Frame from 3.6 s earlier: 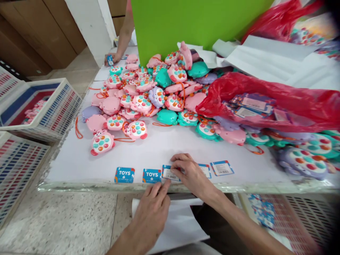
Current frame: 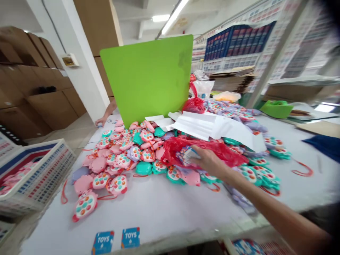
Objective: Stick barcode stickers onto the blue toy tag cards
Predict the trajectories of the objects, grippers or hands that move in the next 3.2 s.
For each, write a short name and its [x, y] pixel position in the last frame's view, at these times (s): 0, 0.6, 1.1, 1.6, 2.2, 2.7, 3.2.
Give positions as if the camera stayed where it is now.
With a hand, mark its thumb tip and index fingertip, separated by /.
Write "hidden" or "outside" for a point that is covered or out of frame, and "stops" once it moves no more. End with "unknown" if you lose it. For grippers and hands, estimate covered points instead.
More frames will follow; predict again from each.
blue toy tag card: [103, 242] [103, 242] [103, 242] [103, 242] [105, 244] [104, 241] [100, 235]
right hand: [193, 158]/[189, 149] outside outside outside outside outside outside

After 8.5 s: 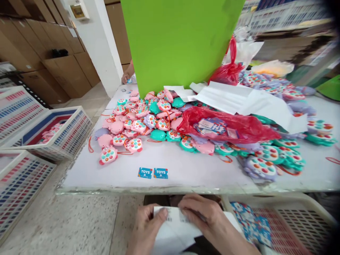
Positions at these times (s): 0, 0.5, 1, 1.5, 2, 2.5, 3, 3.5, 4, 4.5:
white barcode sticker sheet: [178, 220] [174, 211] [173, 206] [162, 203] [165, 201] [168, 200] [169, 199] [173, 200] [174, 200] [164, 202]
white barcode sticker: [184, 216] [176, 207] [171, 174] [162, 174] stops
white barcode sticker: [167, 215] [161, 208] hidden hidden hidden hidden hidden hidden hidden [160, 196]
left hand: [166, 208]/[166, 218] [161, 201]/[160, 211] [158, 199]/[159, 209] [152, 195]/[159, 195] [156, 194]/[160, 195] [157, 193]/[161, 195] [157, 194]/[161, 195] [158, 193]/[161, 194] [159, 192]/[164, 188] [156, 194]/[155, 203]
right hand: [184, 209]/[178, 213] [184, 206]/[177, 201] [176, 171]/[175, 175] [164, 167]/[163, 171] [164, 168]/[164, 173] [164, 169]/[163, 173] [164, 168]/[163, 173] [162, 168]/[161, 161] [167, 165]/[166, 156] [166, 196]/[164, 199]

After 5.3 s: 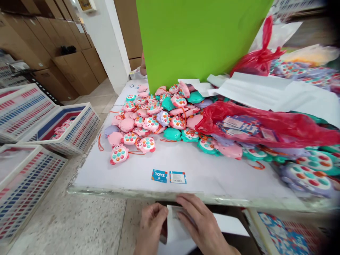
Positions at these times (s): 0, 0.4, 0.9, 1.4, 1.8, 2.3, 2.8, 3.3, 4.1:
white barcode sticker sheet: [183, 221] [177, 215] [171, 206] [168, 206] [168, 207] [170, 208] [174, 212] [175, 211] [177, 210]
white barcode sticker: [177, 214] [168, 207] [160, 175] [158, 175] stops
left hand: [167, 205]/[167, 218] [160, 202]/[161, 214] [151, 192]/[157, 192] [151, 194]/[155, 195] [152, 194]/[155, 196] [153, 194]/[156, 197] [153, 195]/[156, 198] [154, 193]/[156, 197] [153, 195]/[158, 193]
right hand: [181, 212]/[174, 205] [176, 210]/[172, 211] [165, 172]/[162, 175] [161, 173]/[159, 175] [162, 173]/[159, 175] [161, 173]/[159, 175] [164, 173]/[161, 170] [163, 170]/[164, 157] [176, 179]/[172, 175]

